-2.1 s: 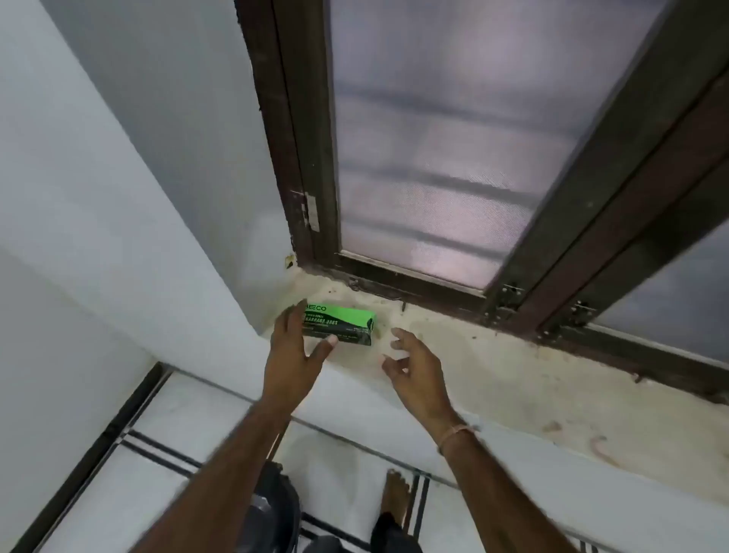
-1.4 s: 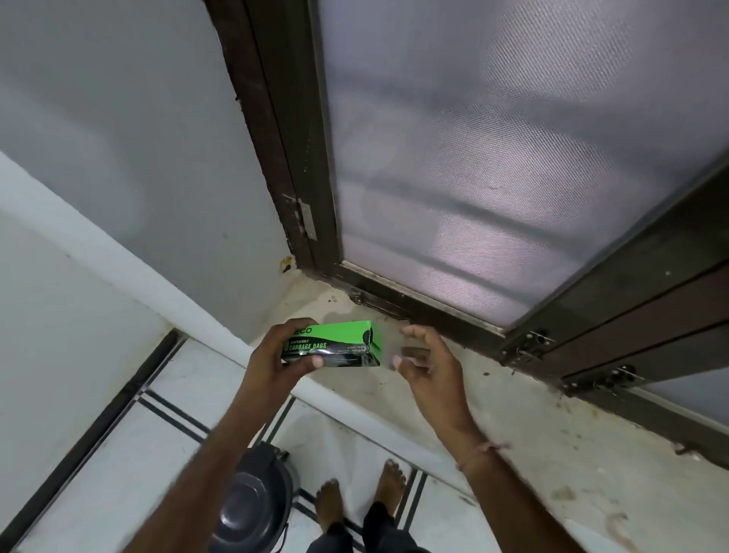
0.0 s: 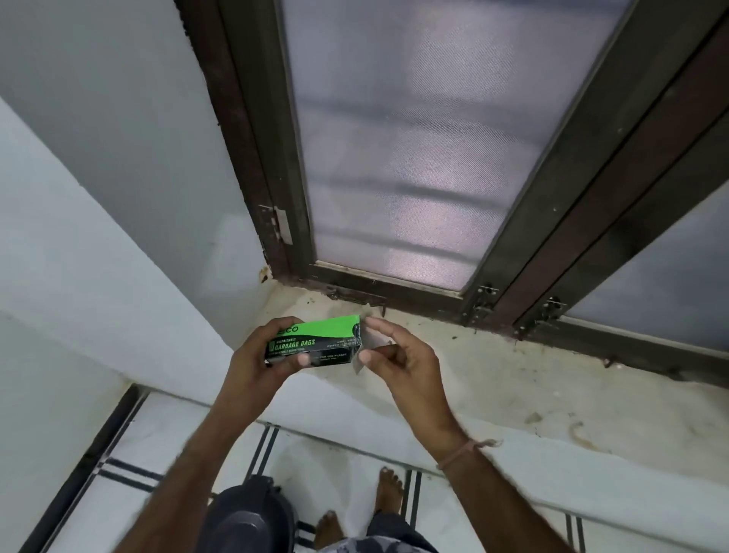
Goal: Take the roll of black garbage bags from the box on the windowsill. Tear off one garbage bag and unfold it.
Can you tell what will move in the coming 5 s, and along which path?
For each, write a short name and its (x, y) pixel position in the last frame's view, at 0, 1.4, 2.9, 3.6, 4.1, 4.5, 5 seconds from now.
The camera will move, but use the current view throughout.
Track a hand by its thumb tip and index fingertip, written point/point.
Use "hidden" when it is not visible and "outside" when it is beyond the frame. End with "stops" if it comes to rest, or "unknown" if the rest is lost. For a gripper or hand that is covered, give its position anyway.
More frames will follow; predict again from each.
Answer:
roll of black garbage bags: hidden (410, 352) (326, 397) (322, 400) (318, 403) stops
left hand: (311, 359)/(300, 327) (298, 344)/(304, 309) (331, 342)/(358, 354) (317, 345)/(351, 350) (317, 346)/(352, 355) (313, 348)/(351, 354) (310, 350)/(347, 358)
right hand: (361, 354)/(368, 320) (419, 362)/(417, 346) (388, 333)/(366, 343) (351, 350)/(342, 363) (376, 337)/(356, 351) (377, 350)/(365, 357) (371, 354)/(363, 365)

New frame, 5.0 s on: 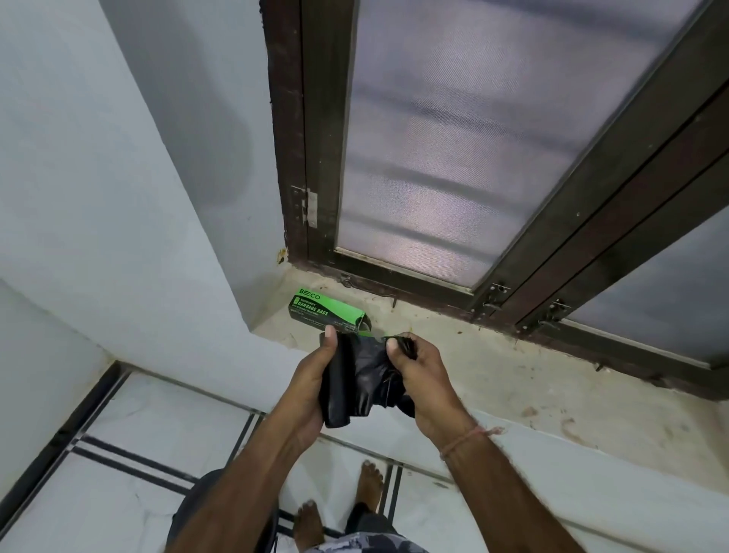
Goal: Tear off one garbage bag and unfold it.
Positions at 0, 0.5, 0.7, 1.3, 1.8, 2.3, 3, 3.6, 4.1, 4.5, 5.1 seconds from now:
roll of black garbage bags: (335, 380) (338, 382) (333, 380) (340, 384) (345, 384) (341, 387) (334, 367) (348, 346) (415, 321) (420, 316) (407, 319)
black garbage bag: (378, 373) (379, 376) (375, 368) (381, 377) (382, 379) (384, 383) (396, 369) (396, 378) (439, 367) (439, 360) (444, 353)
left hand: (335, 328)/(367, 340) (332, 328)/(367, 339) (331, 327)/(364, 339) (339, 330)/(365, 344) (346, 330)/(374, 343) (343, 329)/(363, 360) (317, 318)/(338, 336) (333, 312)/(335, 315) (350, 328)/(336, 285) (349, 326)/(338, 298) (337, 326)/(329, 290)
right hand: (389, 338)/(380, 348) (378, 341)/(368, 351) (390, 338)/(378, 346) (364, 347)/(366, 344) (368, 347)/(359, 355) (365, 352)/(361, 364) (394, 332)/(395, 338) (356, 356)/(360, 347) (428, 324)/(422, 317) (431, 318)/(426, 312) (422, 321)/(420, 308)

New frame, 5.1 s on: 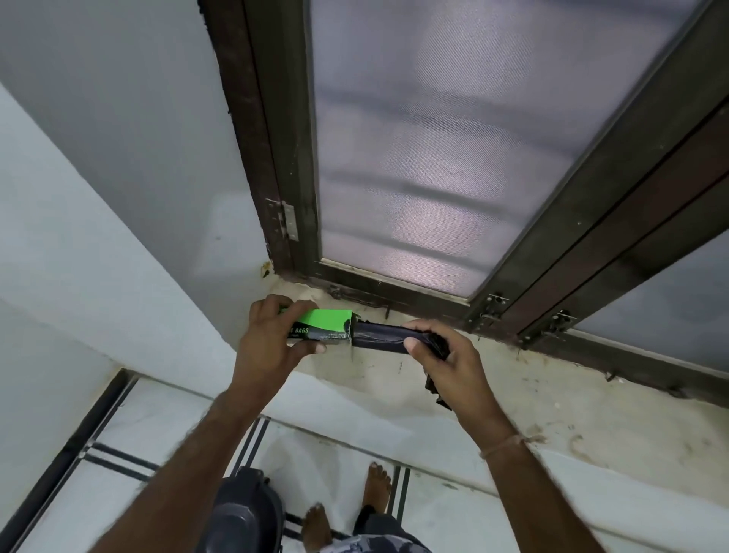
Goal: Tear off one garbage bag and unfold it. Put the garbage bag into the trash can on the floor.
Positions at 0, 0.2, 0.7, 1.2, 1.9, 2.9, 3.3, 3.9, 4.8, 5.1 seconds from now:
green and black garbage bag box: (313, 325) (321, 335) (332, 348) (341, 355) (331, 344) (342, 341) (337, 335) (329, 338) stops
black garbage bag: (435, 376) (435, 389) (420, 384) (410, 357) (427, 364) (405, 355) (399, 353) (378, 382) outside outside
left hand: (323, 345)/(313, 307) (329, 356)/(321, 318) (341, 368)/(332, 329) (346, 374)/(340, 335) (335, 366)/(331, 326) (345, 359)/(340, 321) (334, 350)/(334, 315) (350, 360)/(342, 367) outside outside
right hand: (411, 340)/(408, 327) (416, 342)/(415, 334) (397, 345)/(393, 332) (379, 351)/(381, 332) (403, 342)/(393, 320) (379, 334)/(379, 323) (378, 338)/(376, 325) (375, 351)/(361, 363) outside outside

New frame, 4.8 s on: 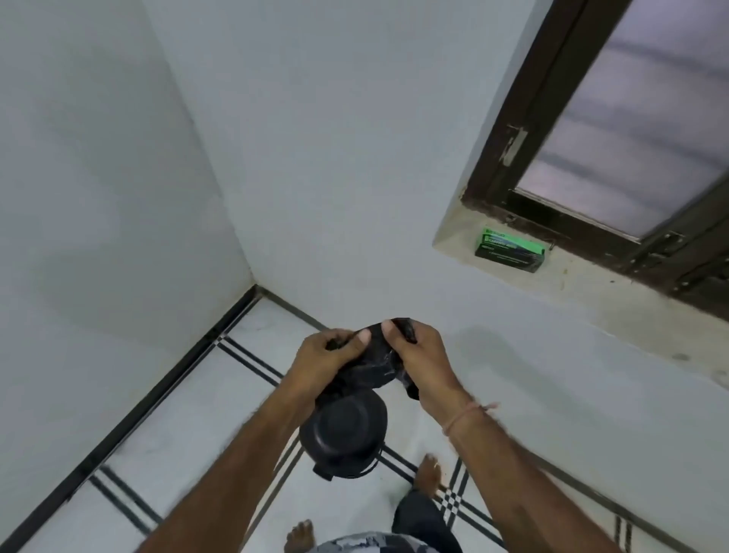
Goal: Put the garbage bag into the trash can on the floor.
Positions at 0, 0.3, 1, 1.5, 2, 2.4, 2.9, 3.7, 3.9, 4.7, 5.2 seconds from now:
black garbage bag: (369, 361) (316, 390) (193, 522) (138, 513) (138, 480) (158, 475) (190, 495) (197, 476) (214, 477) (216, 489) (217, 453)
left hand: (370, 328)/(368, 347) (271, 358)/(292, 369) (183, 454)/(220, 444) (149, 452)/(158, 462) (137, 413)/(160, 439) (154, 425)/(169, 440) (155, 452)/(188, 461) (157, 418)/(169, 439) (144, 428)/(168, 448) (218, 467)/(213, 482) (181, 400)/(235, 414)
right hand: (381, 320)/(377, 334) (354, 357)/(355, 372) (244, 426)/(262, 424) (212, 433)/(214, 442) (182, 450)/(185, 449) (194, 451)/(199, 440) (231, 449)/(229, 445) (280, 445)/(262, 455) (317, 445)/(293, 450) (290, 404)/(296, 411) (270, 424)/(258, 438)

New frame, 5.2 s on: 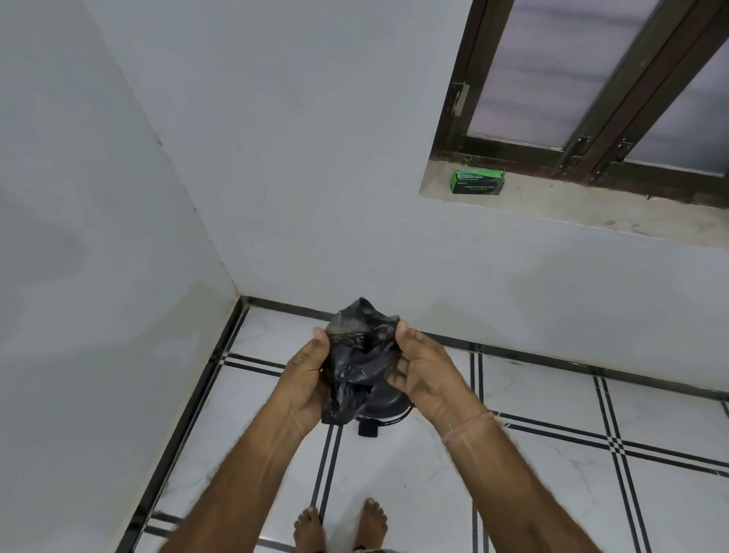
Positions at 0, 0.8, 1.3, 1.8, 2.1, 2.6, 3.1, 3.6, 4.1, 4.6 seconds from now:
black garbage bag: (361, 358) (340, 377) (367, 363) (363, 372) (351, 310) (340, 280) (333, 359) (338, 351) (363, 314) (365, 357)
left hand: (324, 326)/(352, 337) (268, 319)/(279, 338) (285, 350)/(308, 361) (285, 353)/(294, 352) (287, 263)/(310, 274) (250, 229)/(297, 247) (236, 308)/(283, 322) (250, 280)/(291, 293) (298, 256)/(324, 272) (314, 317)/(331, 330)
right hand: (393, 323)/(389, 334) (389, 374)/(380, 367) (430, 319)/(416, 325) (456, 317)/(427, 330) (403, 256)/(384, 266) (411, 219)/(393, 237) (389, 304)/(377, 331) (405, 302)/(386, 317) (422, 271)/(401, 285) (410, 319)/(392, 331)

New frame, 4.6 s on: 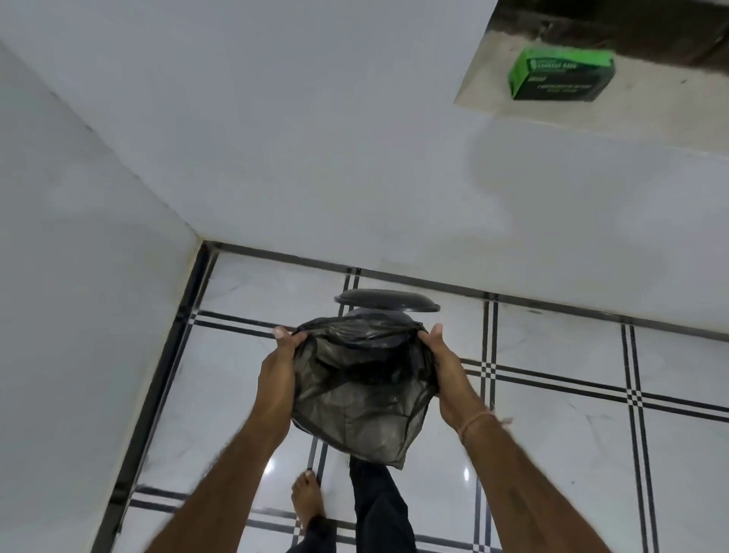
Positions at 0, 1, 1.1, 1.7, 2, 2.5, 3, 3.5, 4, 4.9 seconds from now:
black garbage bag: (363, 384) (366, 344) (367, 346) (373, 355) (376, 335) (379, 339) (380, 344) (380, 346) (377, 349) (377, 352)
left hand: (280, 328)/(311, 336) (341, 330)/(337, 319) (339, 334)/(336, 323) (334, 331)/(338, 329) (342, 322)/(346, 312) (340, 332)/(343, 328) (331, 349)/(330, 350) (328, 350)/(340, 359) (331, 361)/(338, 369) (337, 369)/(342, 375)
right hand: (433, 324)/(403, 335) (396, 319)/(381, 326) (405, 319)/(390, 326) (417, 332)/(409, 335) (418, 317)/(413, 324) (427, 325)/(415, 345) (438, 349)/(420, 353) (426, 370)/(422, 369) (407, 384)/(399, 387) (407, 397)/(393, 398)

